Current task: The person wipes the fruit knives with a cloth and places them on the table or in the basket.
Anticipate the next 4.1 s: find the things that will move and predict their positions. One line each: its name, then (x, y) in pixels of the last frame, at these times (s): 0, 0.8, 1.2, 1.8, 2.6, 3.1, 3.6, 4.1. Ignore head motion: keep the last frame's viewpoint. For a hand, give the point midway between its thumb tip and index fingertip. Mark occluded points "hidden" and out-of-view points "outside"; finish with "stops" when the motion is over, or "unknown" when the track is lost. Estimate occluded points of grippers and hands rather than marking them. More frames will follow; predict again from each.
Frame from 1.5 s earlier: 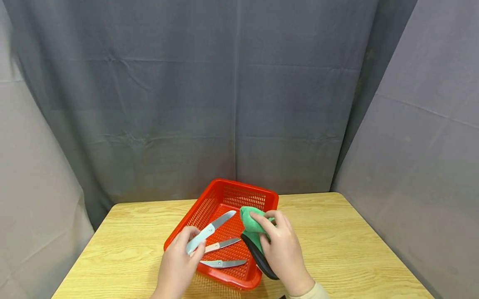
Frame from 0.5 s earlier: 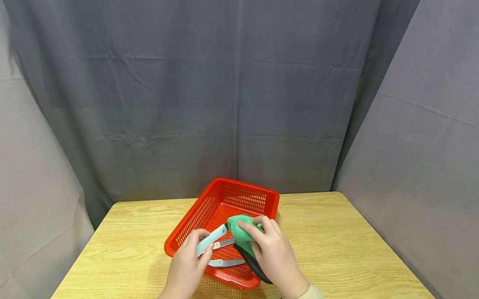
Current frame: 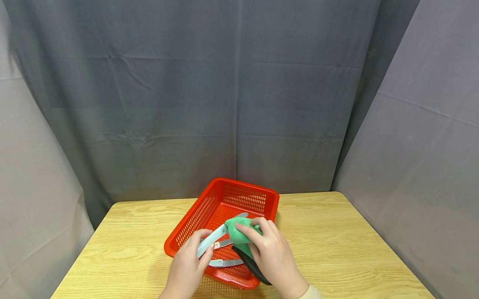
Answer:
green cloth with black edge: (244, 243) (249, 240) (254, 237) (257, 235) (245, 241) (246, 241) (253, 239) (256, 237)
right hand: (250, 231) (255, 227) (260, 223) (263, 220) (251, 230) (252, 229) (259, 224) (263, 222)

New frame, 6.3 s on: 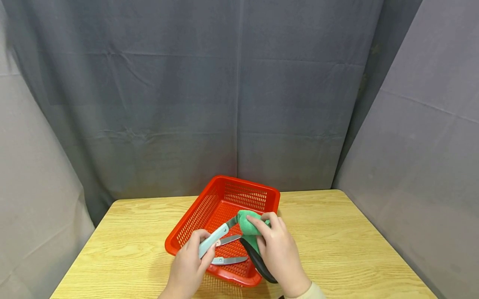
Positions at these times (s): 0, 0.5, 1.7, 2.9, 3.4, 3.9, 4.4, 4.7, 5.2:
right hand: (259, 224) (266, 219) (252, 228) (265, 219) (255, 226) (251, 230) (251, 230) (255, 228) (262, 221)

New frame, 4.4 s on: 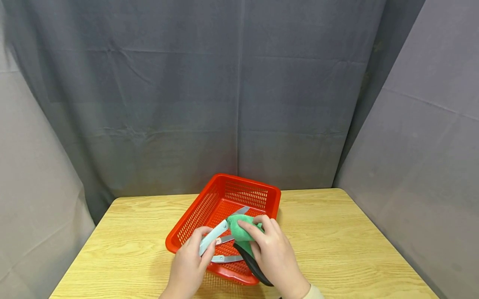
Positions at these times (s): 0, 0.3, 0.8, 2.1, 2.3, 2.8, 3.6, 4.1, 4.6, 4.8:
green cloth with black edge: (246, 241) (250, 238) (256, 235) (247, 239) (245, 240) (244, 242) (256, 236) (260, 233) (250, 238) (244, 243)
right hand: (252, 229) (256, 226) (263, 220) (255, 227) (253, 229) (251, 230) (263, 221) (269, 217) (257, 224) (252, 228)

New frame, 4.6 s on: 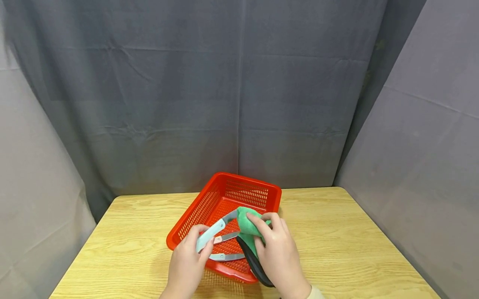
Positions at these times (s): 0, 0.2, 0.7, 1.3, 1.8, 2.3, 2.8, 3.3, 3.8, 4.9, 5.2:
green cloth with black edge: (251, 237) (245, 241) (246, 242) (257, 234) (262, 228) (260, 227) (255, 232) (249, 239) (250, 238) (258, 232) (248, 238)
right hand: (258, 223) (253, 227) (253, 228) (264, 219) (271, 213) (269, 214) (264, 217) (254, 227) (254, 227) (266, 218) (255, 226)

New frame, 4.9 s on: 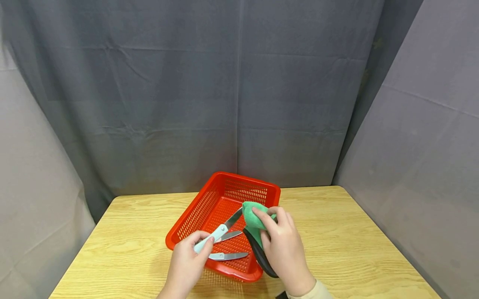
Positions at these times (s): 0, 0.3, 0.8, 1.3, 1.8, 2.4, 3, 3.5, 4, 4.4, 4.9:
green cloth with black edge: (257, 231) (247, 238) (245, 240) (250, 237) (256, 233) (258, 232) (246, 238) (251, 237) (257, 232) (259, 230) (262, 227)
right hand: (264, 217) (254, 225) (250, 229) (256, 224) (263, 218) (266, 217) (253, 226) (256, 223) (264, 217) (265, 216) (269, 212)

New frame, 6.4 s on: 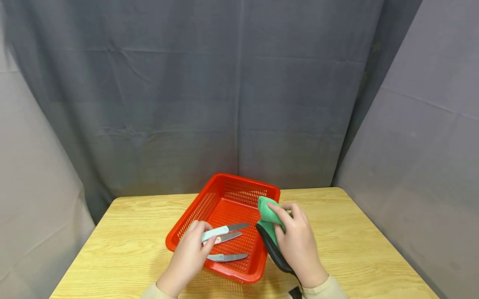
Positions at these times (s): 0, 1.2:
fruit knife with pale mint handle: (225, 229) (228, 243)

